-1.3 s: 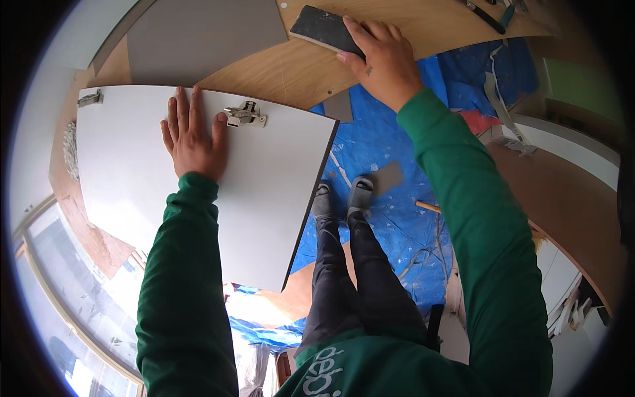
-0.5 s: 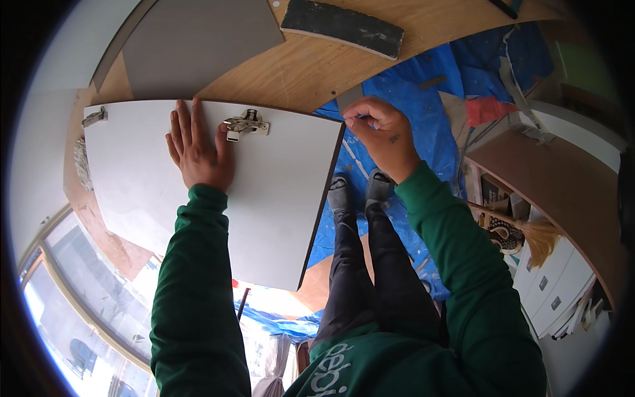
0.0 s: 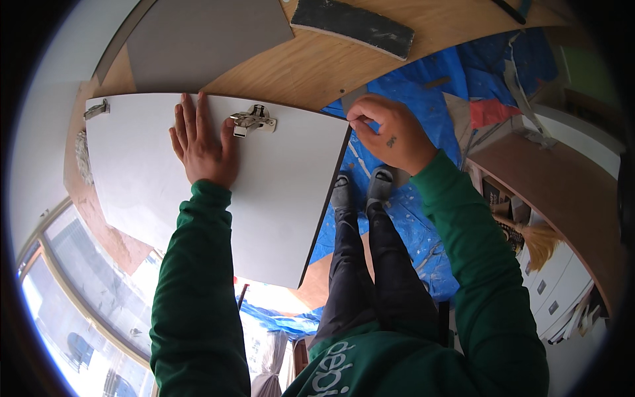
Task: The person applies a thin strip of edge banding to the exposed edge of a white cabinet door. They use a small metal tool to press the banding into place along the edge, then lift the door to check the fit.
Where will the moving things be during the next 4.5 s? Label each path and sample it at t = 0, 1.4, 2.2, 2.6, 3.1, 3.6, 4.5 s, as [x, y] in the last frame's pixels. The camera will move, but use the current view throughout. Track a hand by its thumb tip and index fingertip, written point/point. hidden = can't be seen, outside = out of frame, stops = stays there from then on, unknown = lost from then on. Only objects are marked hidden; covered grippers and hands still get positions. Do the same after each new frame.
white cabinet door with metal hinges: [212, 187] [199, 191] [147, 206] [61, 286] hidden [28, 211] hidden
flat metal file with black handle: [501, 5] [501, 5] [501, 5] [501, 5] [501, 5] [501, 5] outside
left hand: [230, 118]/[201, 90] [244, 113]/[212, 84] [136, 127]/[109, 76] [41, 229]/[28, 204] unknown
right hand: [354, 123]/[355, 119] [329, 140]/[322, 128] [298, 160]/[304, 103] unknown

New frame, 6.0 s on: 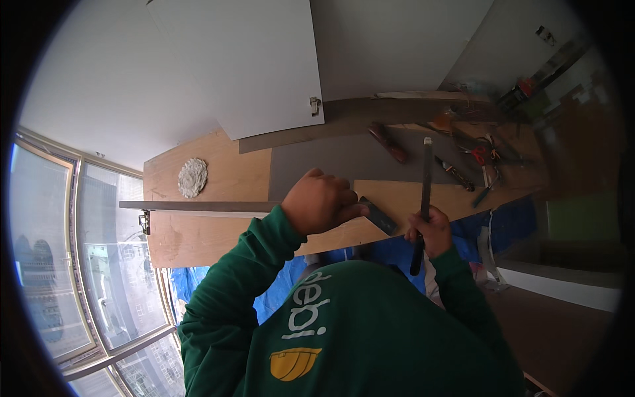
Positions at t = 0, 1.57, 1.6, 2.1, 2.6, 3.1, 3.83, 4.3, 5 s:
white cabinet door with metal hinges: [243, 209] [223, 213] [223, 213] [221, 211] [215, 213] [213, 213] [211, 214] [214, 212] [228, 216]
flat metal file with black handle: [425, 203] [396, 204] [396, 204] [469, 223] [468, 235] [478, 246] [469, 237] [411, 242] [359, 184]
left hand: [360, 216]/[347, 207] [333, 224]/[347, 204] [333, 224]/[347, 204] [331, 221]/[347, 196] [329, 219]/[347, 201] [326, 220]/[345, 201] [328, 219]/[346, 200] [330, 216]/[346, 194] [329, 220]/[336, 192]
right hand: [410, 216]/[412, 218] [379, 206]/[378, 203] [380, 206]/[377, 203] [512, 203]/[488, 216] [497, 216]/[478, 237] [509, 237]/[483, 253] [451, 223]/[446, 242] [399, 241]/[401, 239] [336, 218]/[344, 199]

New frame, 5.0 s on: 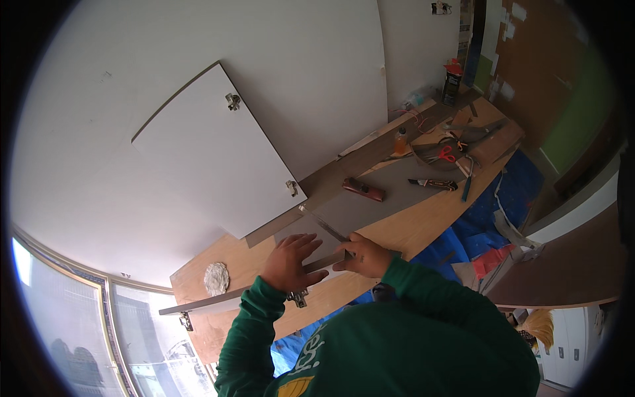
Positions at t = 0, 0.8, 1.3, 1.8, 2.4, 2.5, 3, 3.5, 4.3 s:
flat metal file with black handle: [337, 236] [333, 237] [335, 235] [335, 235] [336, 236] [335, 235] [334, 235] [348, 230] [380, 237]
left hand: [325, 273]/[323, 249] outside outside outside outside outside outside/[312, 387] [343, 263]/[337, 253] [344, 252]/[338, 252]
right hand: [334, 270]/[336, 253] [337, 269]/[338, 251] [340, 265]/[343, 249] [341, 265]/[343, 249] [342, 267]/[343, 250] [341, 267]/[343, 252] [342, 266]/[342, 250] [354, 254]/[349, 229] [381, 253]/[381, 248]

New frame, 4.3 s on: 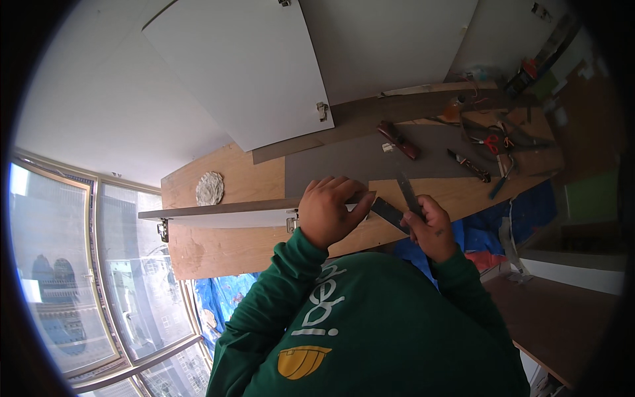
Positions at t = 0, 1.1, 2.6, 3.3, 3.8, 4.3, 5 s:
flat metal file with black handle: [410, 197] [393, 202] [398, 208] [397, 209] [405, 211] [400, 212] [393, 191]
left hand: [368, 198]/[361, 195] [351, 204]/[325, 198] stops
right hand: [405, 214]/[405, 209] [400, 222]/[401, 196] [404, 225]/[402, 199] [404, 220]/[396, 224] [402, 221]/[406, 222] [402, 220]/[406, 219] [395, 200]/[402, 203]

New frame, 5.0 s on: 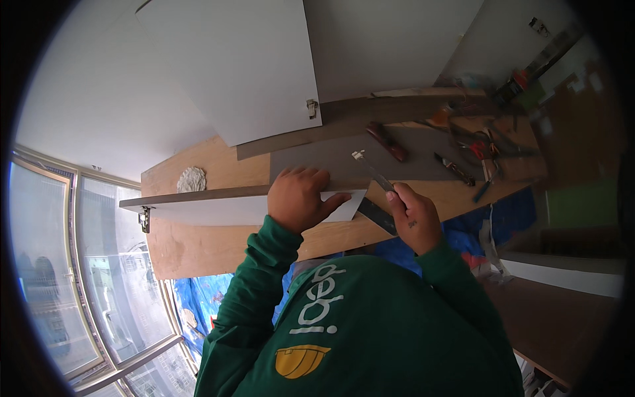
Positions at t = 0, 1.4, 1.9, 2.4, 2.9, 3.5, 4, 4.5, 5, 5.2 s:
flat metal file with black handle: [388, 188] [390, 202] [384, 192] [390, 202] [389, 204] [394, 194] [393, 181] [391, 178] [397, 173] [405, 199]
right hand: [390, 197]/[396, 200] [392, 202]/[402, 212] [388, 196]/[397, 206] [393, 208]/[403, 218] [390, 210]/[399, 216] [396, 198]/[402, 208] [391, 187]/[401, 196] [391, 184]/[400, 193] [394, 180]/[401, 190] [405, 201]/[406, 209]

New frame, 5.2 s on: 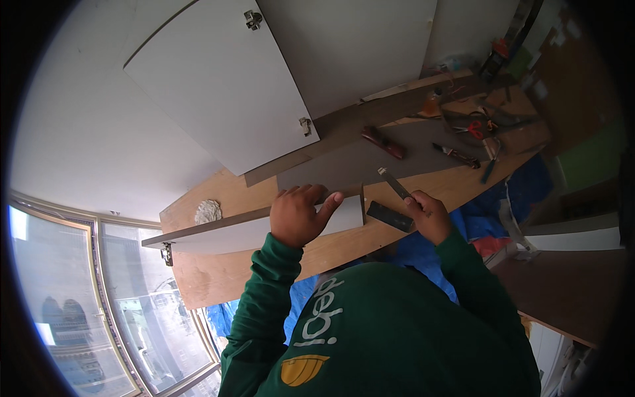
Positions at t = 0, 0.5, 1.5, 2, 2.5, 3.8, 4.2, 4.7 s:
flat metal file with black handle: [407, 197] [408, 209] [404, 207] [404, 208] [399, 195] [377, 176] [358, 182] [375, 179]
left hand: [342, 198]/[316, 206] [366, 206]/[333, 204] [359, 192]/[337, 201] [362, 199]/[337, 203] [366, 210]/[339, 201] [346, 207]/[319, 205] stops
right hand: [406, 199]/[410, 206] [411, 217]/[413, 220] [407, 217]/[409, 217] [407, 216]/[409, 217] [403, 206]/[398, 188] [384, 189]/[384, 174] [368, 192]/[366, 179] [385, 192]/[384, 182]

